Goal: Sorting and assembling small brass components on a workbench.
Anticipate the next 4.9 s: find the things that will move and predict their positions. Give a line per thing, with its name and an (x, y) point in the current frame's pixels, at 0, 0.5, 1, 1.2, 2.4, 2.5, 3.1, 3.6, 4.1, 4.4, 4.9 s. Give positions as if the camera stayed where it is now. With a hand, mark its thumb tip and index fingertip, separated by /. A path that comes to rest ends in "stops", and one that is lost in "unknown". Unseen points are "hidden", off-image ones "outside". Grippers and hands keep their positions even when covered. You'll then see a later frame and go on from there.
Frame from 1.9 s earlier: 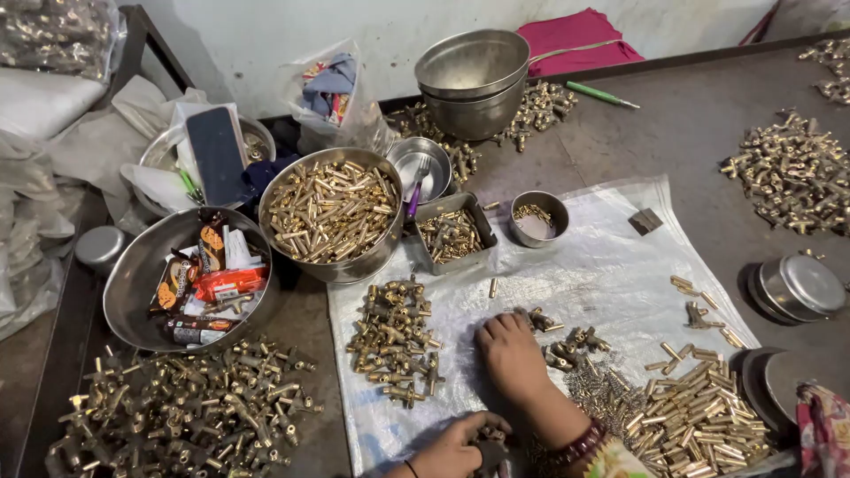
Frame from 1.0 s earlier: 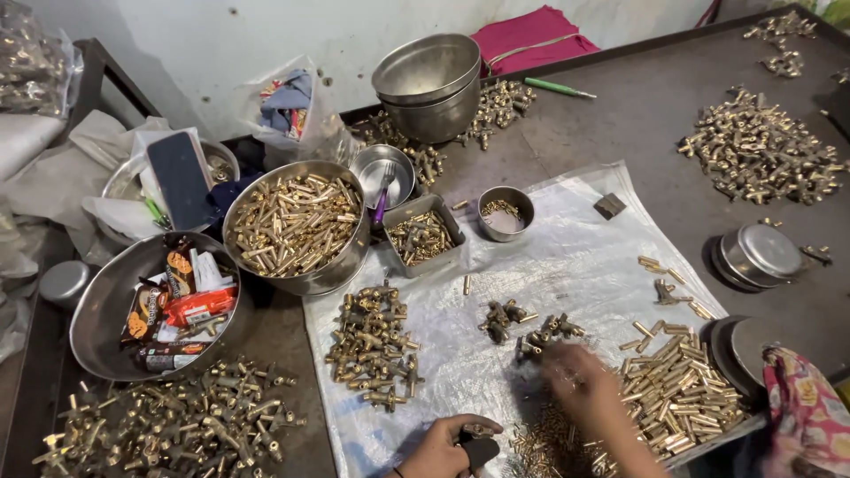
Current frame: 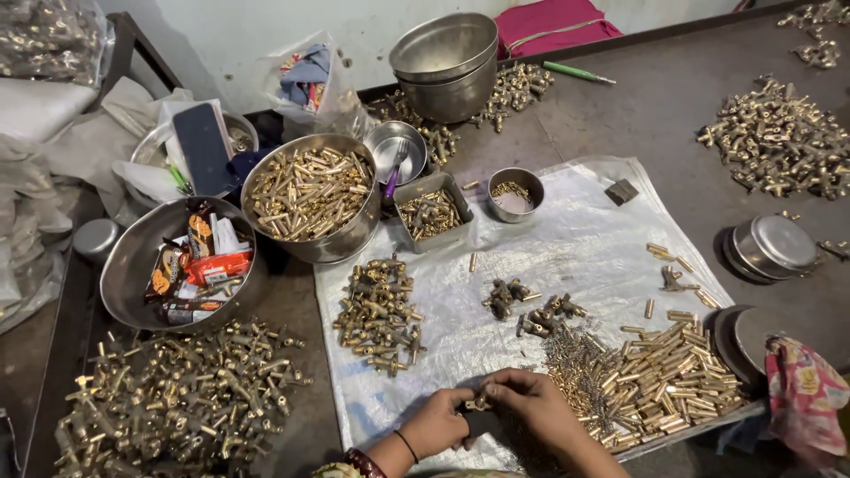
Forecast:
first bunch of brass valve fittings: (475, 404) (468, 423) (466, 427) (466, 408) (457, 422) (455, 420) (448, 414) (465, 412) (437, 422) (432, 418) (456, 409)
left hand: (477, 423)/(488, 413) (479, 392)/(487, 419) (483, 400)/(493, 413) (467, 368)/(481, 400) (477, 387)/(487, 370) (476, 384)/(491, 375) (455, 387)/(464, 378) (480, 413)/(489, 403) (451, 392)/(464, 401) (448, 382)/(458, 390) (481, 395)/(483, 397)
right hand: (493, 388)/(485, 388) (527, 370)/(520, 360) (522, 366)/(526, 351) (500, 402)/(494, 387) (514, 362)/(511, 341) (521, 358)/(517, 335) (529, 334)/(527, 317) (481, 395)/(482, 385) (457, 398)/(446, 370) (482, 462)/(475, 449) (602, 378)/(602, 361)

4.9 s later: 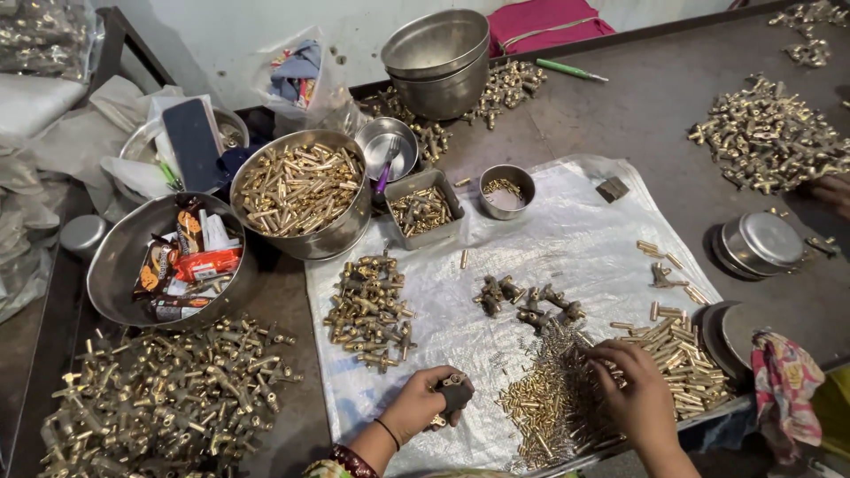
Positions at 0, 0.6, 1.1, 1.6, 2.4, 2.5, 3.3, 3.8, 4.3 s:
small handful of brass tubes: hidden (632, 322) (484, 382) (478, 379) (488, 367) (485, 369) hidden hidden hidden
right hand: (589, 374)/(589, 357) (619, 318)/(628, 313) (486, 382)/(477, 376) (479, 374)/(478, 377) (496, 370)/(486, 357) (494, 367)/(485, 359) (496, 346)/(490, 317) (528, 350)/(524, 339) (630, 347)/(637, 332)

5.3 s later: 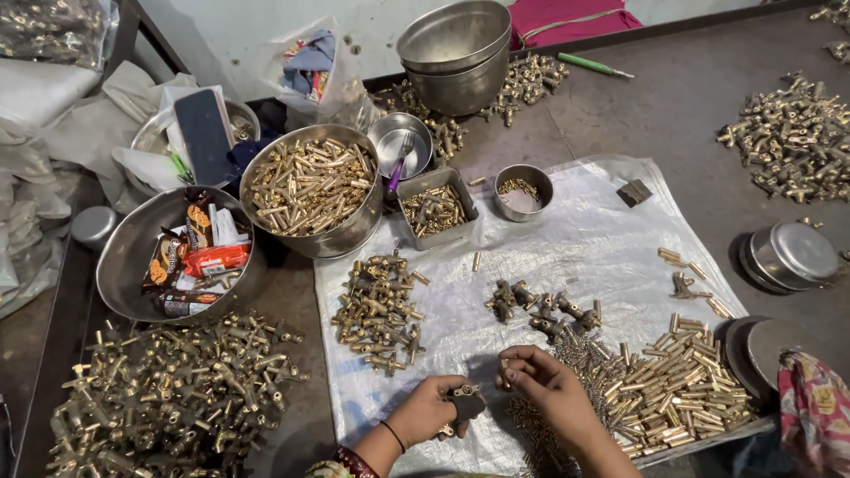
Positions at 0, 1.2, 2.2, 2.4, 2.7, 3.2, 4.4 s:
small handful of brass tubes: (507, 372) (491, 383) (483, 382) stops
right hand: (513, 375)/(504, 358) (496, 384)/(491, 373) (485, 384)/(482, 373) stops

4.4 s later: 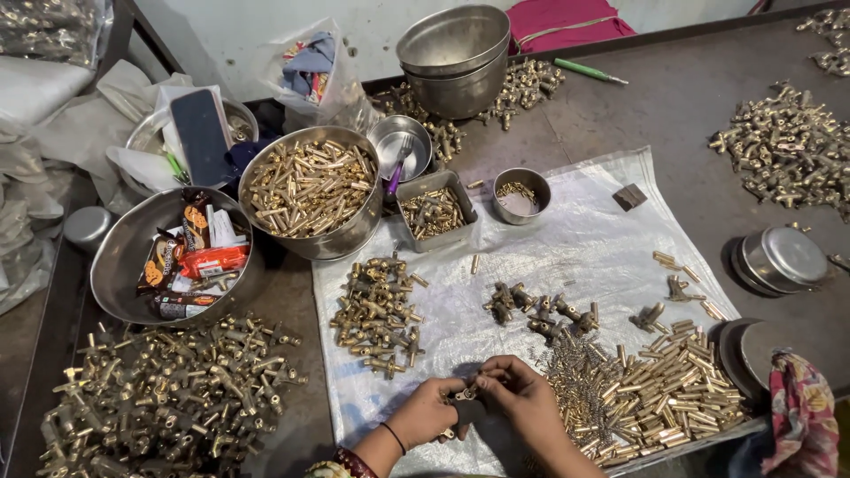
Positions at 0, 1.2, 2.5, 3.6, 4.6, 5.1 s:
first bunch of brass valve fittings: (461, 401) (444, 423) (447, 412) (442, 415) (229, 352) hidden
left hand: (474, 411)/(478, 408) (469, 391)/(474, 413) (465, 374)/(471, 402) (454, 367)/(467, 386) (252, 359)/(228, 332) (393, 439)/(388, 381)
right hand: (486, 383)/(484, 372) (525, 369)/(523, 353) (520, 384)/(518, 368) (472, 400)/(471, 389) (609, 415)/(620, 402) (607, 402)/(611, 375)

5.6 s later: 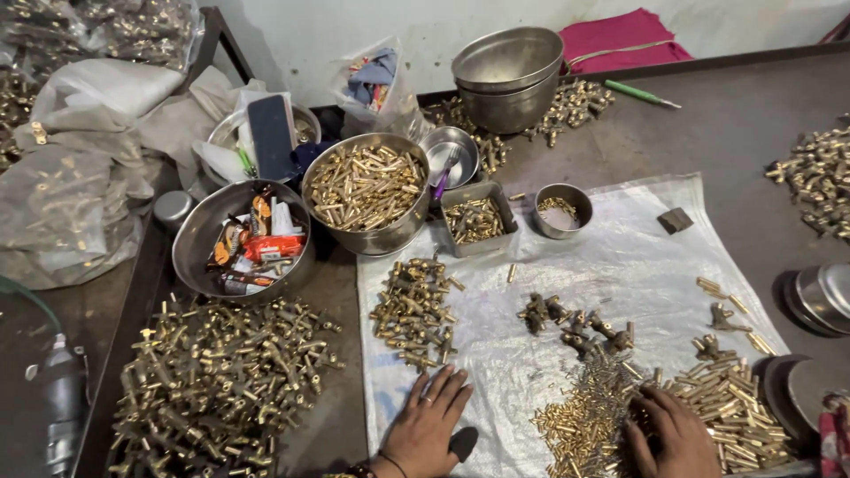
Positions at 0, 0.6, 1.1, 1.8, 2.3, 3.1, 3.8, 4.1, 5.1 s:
second bunch of brass valve fittings: hidden hidden hidden hidden hidden (625, 346) (625, 346) (625, 346) (609, 330)
left hand: (466, 438)/(465, 387) (467, 436)/(463, 388) (467, 436)/(463, 388) (466, 438)/(463, 386) (465, 434)/(462, 386) (472, 443)/(470, 390) (464, 449)/(467, 388) (464, 447)/(466, 389) (460, 375)/(474, 360)
right hand: (628, 424)/(638, 399) (625, 426)/(637, 400) (625, 428)/(634, 399) (625, 429)/(634, 401) (618, 431)/(628, 403) (631, 436)/(639, 408) (630, 437)/(635, 409) (631, 434)/(636, 409) (611, 339)/(616, 317)

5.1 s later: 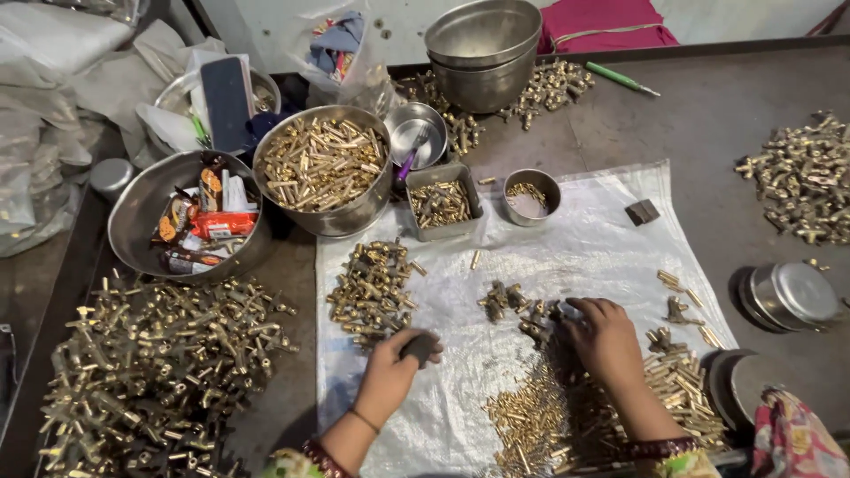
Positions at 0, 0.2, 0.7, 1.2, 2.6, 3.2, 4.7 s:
second bunch of brass valve fittings: (568, 313) (558, 305) (468, 373) (480, 401) (471, 418) (458, 433) (452, 422)
left hand: (419, 356)/(434, 341) (450, 342)/(467, 323) (487, 386)/(488, 382) (487, 425)/(497, 389) (480, 434)/(487, 423) (472, 401)/(476, 427) (456, 386)/(467, 408)
right hand: (570, 322)/(577, 300) (564, 314)/(566, 298) (566, 297)/(564, 286) (504, 399)/(501, 388) (493, 399)/(487, 393) (520, 381)/(516, 368) (471, 416)/(473, 407)

